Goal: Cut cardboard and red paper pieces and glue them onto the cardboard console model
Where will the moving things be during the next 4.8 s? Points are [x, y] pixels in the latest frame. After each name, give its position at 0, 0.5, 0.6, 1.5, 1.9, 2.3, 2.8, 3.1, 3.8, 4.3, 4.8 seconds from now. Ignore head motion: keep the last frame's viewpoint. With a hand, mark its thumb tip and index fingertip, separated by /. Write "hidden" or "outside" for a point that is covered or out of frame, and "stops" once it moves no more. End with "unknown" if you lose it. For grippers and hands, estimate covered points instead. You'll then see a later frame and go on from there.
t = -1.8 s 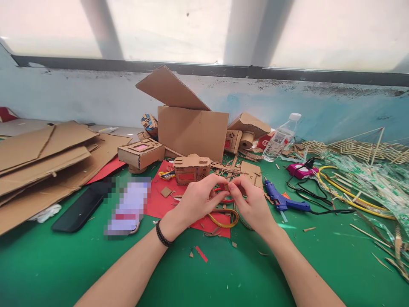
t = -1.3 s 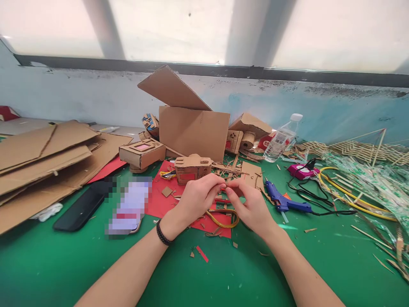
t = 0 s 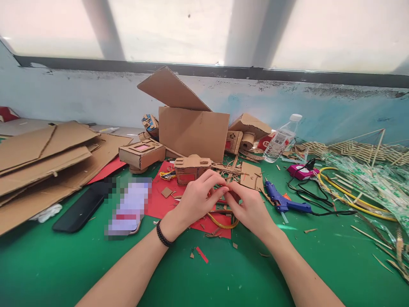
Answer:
tiny cardboard piece: [227, 187] [226, 186] [227, 186] [228, 186] [229, 183] [226, 183] [223, 182] [225, 184] [222, 183] [218, 179] [210, 167]
left hand: [226, 189]/[225, 189] [224, 186]/[224, 189] [224, 186]/[224, 190] [224, 187]/[228, 188] [224, 188]/[229, 185] [222, 185]/[226, 182] [221, 185]/[222, 184] [221, 186]/[222, 187] [186, 175]/[188, 158] [194, 171]/[192, 154] [195, 169]/[193, 156]
right hand: [226, 192]/[228, 200] [224, 192]/[224, 195] [225, 192]/[226, 199] [227, 191]/[232, 201] [230, 188]/[235, 198] [227, 187]/[228, 191] [226, 188]/[221, 186] [226, 185]/[227, 186] [222, 185]/[225, 183] [218, 181]/[221, 179] [209, 167]/[212, 164]

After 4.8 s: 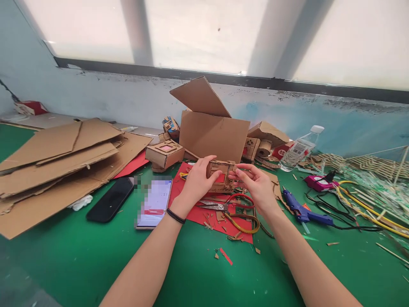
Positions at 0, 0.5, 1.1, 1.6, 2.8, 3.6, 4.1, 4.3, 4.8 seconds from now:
cardboard console model with red screen and round lens: [219, 176] [227, 176] [229, 177] [230, 176] [228, 178] [227, 170] [220, 168] [221, 169] [223, 173]
tiny cardboard piece: [235, 169] [237, 175] [235, 174] [234, 174] [235, 173] [256, 168] [248, 171] stops
left hand: [218, 170]/[216, 157] [228, 177]/[224, 162] [229, 178]/[224, 166] [228, 176]/[224, 166] [228, 173]/[220, 164] [224, 165]/[213, 154] [208, 157]/[216, 160] [210, 157]/[213, 156] [214, 161]/[212, 153]
right hand: [236, 169]/[236, 166] [239, 175]/[239, 175] [235, 174]/[237, 177] [235, 175]/[234, 177] [241, 178]/[236, 174] [258, 170]/[258, 171] [252, 172]/[252, 170] [252, 173]/[251, 171] [248, 173]/[248, 172]

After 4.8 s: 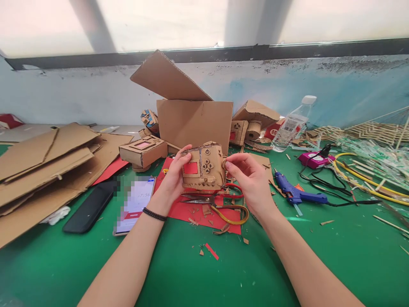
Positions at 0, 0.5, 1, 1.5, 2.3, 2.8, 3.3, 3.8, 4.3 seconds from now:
cardboard console model with red screen and round lens: [203, 167] [201, 167] [207, 168] [208, 167] [196, 159] [201, 157] [197, 157] [210, 164] [216, 165]
tiny cardboard piece: [224, 162] [221, 164] [218, 166] [219, 165] [232, 157] [228, 159] [231, 158] [223, 163] hidden
left hand: [190, 155]/[191, 146] [192, 154]/[189, 149] [195, 158]/[197, 155] [198, 156]/[198, 150] [193, 156]/[185, 145] [184, 152]/[187, 151] [183, 153]/[181, 147] [213, 172]/[210, 154] [206, 162]/[207, 158]
right hand: [226, 164]/[227, 163] [222, 165]/[223, 166] [220, 167]/[220, 166] [220, 167]/[221, 166] [233, 159]/[234, 156] [230, 161]/[232, 159] [233, 159]/[233, 156] [225, 164]/[226, 164] [225, 168]/[225, 157]

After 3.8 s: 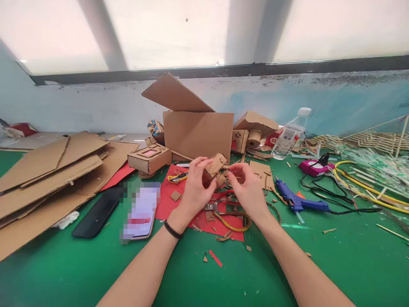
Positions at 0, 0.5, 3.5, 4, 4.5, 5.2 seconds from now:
tiny cardboard piece: [226, 171] hidden [236, 166] [232, 167] [228, 171] [222, 173]
left hand: [216, 179]/[214, 162] [210, 169]/[211, 165] unknown
right hand: [228, 172]/[229, 171] [228, 175]/[228, 164] [238, 170]/[237, 166] [236, 170]/[231, 167] [234, 174]/[226, 169] [227, 176]/[223, 174]

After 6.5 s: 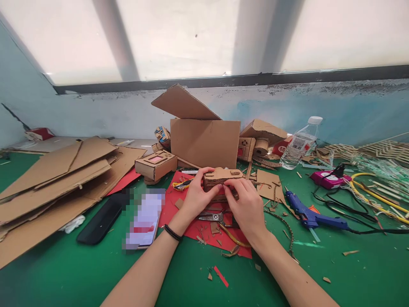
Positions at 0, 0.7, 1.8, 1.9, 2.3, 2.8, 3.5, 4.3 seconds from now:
left hand: [222, 186]/[215, 172] [222, 186]/[215, 172] [221, 185]/[215, 172] [221, 185]/[215, 171] [219, 183]/[215, 168] [227, 187]/[231, 182] [226, 186]/[231, 187] [224, 187]/[228, 181]
right hand: [227, 186]/[224, 186] [228, 187]/[224, 187] [267, 185]/[268, 189] [265, 182]/[266, 187] [240, 179]/[241, 183] [231, 183]/[230, 188] stops

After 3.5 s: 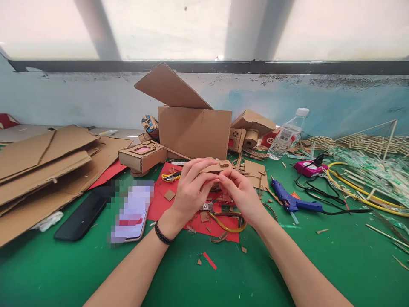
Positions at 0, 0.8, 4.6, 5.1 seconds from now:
right hand: [219, 175]/[221, 183] [220, 176]/[219, 181] [250, 146]/[254, 144] [250, 145]/[254, 143]

